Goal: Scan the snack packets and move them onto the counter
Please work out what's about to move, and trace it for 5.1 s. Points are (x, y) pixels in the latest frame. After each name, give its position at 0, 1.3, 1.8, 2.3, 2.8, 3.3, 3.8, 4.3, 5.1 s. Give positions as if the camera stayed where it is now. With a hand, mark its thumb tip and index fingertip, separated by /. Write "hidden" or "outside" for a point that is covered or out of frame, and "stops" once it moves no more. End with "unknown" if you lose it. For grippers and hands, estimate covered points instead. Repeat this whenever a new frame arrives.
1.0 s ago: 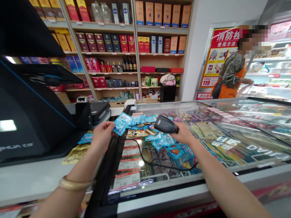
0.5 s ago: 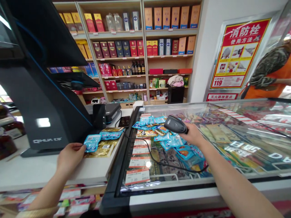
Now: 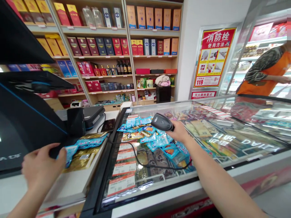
blue snack packet: hidden (138, 118) (140, 119) (121, 115) (61, 146) (64, 148) stops
left hand: (65, 146)/(59, 143) (141, 124)/(136, 126) (143, 126)/(138, 128) (121, 121)/(116, 123) (55, 151)/(52, 152) (56, 149)/(45, 152) (123, 131)/(124, 126) (124, 134)/(126, 127) (125, 129)/(123, 127)

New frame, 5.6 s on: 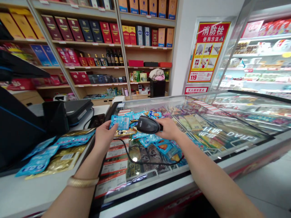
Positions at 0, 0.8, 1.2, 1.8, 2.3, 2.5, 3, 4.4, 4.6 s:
black barcode scanner: (149, 125) (153, 123) (154, 123) (156, 121) (154, 119) (154, 119) (153, 120) (149, 125) (149, 124)
blue snack packet: (118, 119) (113, 120) (89, 128) (44, 144) stops
blue snack packet: hidden hidden hidden hidden hidden (127, 117) (125, 117) (119, 121) (118, 122)
right hand: (155, 132)/(152, 129) (157, 130)/(154, 126) (158, 130)/(154, 125) (159, 128)/(155, 123) (159, 127)/(155, 121) (158, 127)/(155, 122) (157, 128)/(154, 123) (155, 132)/(153, 129) (155, 132)/(152, 128)

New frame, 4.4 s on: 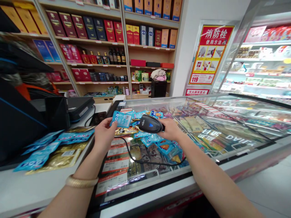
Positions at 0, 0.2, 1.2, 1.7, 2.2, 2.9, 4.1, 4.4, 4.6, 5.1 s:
black barcode scanner: (151, 124) (151, 124) (154, 122) (157, 117) (156, 118) (156, 118) (150, 125) (150, 125) (150, 125) (154, 123)
blue snack packet: (121, 119) (120, 120) (45, 137) stops
blue snack packet: hidden hidden hidden hidden hidden hidden (131, 119) (131, 119) (129, 118) (109, 122)
left hand: (118, 121)/(117, 119) (117, 121)/(116, 119) (31, 144)/(31, 141) (103, 119)/(104, 116) (145, 129)/(146, 124) (146, 132)/(143, 124) (123, 118)/(128, 118) (124, 118)/(128, 118) (120, 118)/(125, 117) unknown
right hand: (156, 132)/(154, 129) (156, 132)/(154, 128) (159, 130)/(156, 126) (159, 126)/(157, 120) (159, 125)/(157, 121) (159, 126)/(157, 122) (156, 133)/(153, 129) (156, 133)/(152, 129) (156, 133)/(153, 129) (157, 131)/(154, 127)

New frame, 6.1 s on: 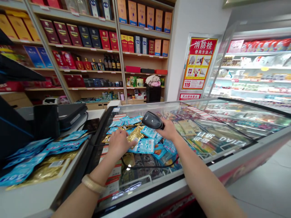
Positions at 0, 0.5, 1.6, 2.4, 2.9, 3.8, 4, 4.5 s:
black barcode scanner: (153, 121) (149, 124) (147, 127) (154, 121) (152, 123) (150, 124) stops
gold snack packet: (135, 135) (122, 123) (115, 119) (66, 138) stops
left hand: (134, 141)/(127, 137) (121, 128)/(121, 129) (114, 126)/(113, 126) (88, 127)/(90, 124) (128, 137)/(122, 139) (129, 139)/(121, 138) (130, 140)/(120, 138) (128, 136)/(124, 138)
right hand: (156, 129)/(155, 126) (154, 132)/(151, 128) (151, 134)/(148, 129) (157, 128)/(156, 125) (156, 130)/(154, 126) (154, 131)/(152, 126) stops

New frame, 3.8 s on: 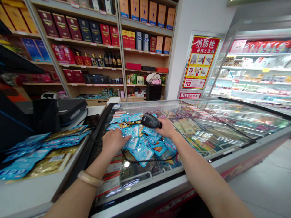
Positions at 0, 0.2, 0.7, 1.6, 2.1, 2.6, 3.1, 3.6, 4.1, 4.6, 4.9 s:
blue snack packet: hidden hidden (127, 127) (127, 121) (108, 114) (67, 131) (66, 128) stops
gold snack packet: hidden hidden hidden hidden (119, 136) (119, 136) (119, 136) (120, 136) (122, 125) (124, 121) (125, 121)
left hand: (129, 135)/(121, 135) (130, 136)/(120, 135) (128, 132)/(124, 135) (124, 125)/(120, 127) (109, 120)/(106, 121) (63, 127)/(63, 126) (109, 126)/(106, 121) (112, 141)/(113, 131) (115, 129)/(116, 132) (119, 126)/(122, 128) (121, 126)/(123, 129)

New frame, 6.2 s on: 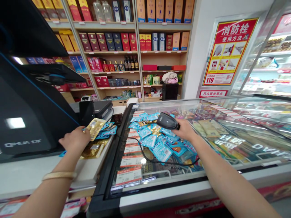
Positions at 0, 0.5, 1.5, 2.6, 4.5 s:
gold snack packet: hidden (146, 123) (149, 121) (149, 114) (77, 133)
left hand: (89, 128)/(85, 129) (121, 121)/(118, 117) (143, 122)/(143, 122) (143, 121)/(142, 121) (75, 137)/(66, 131)

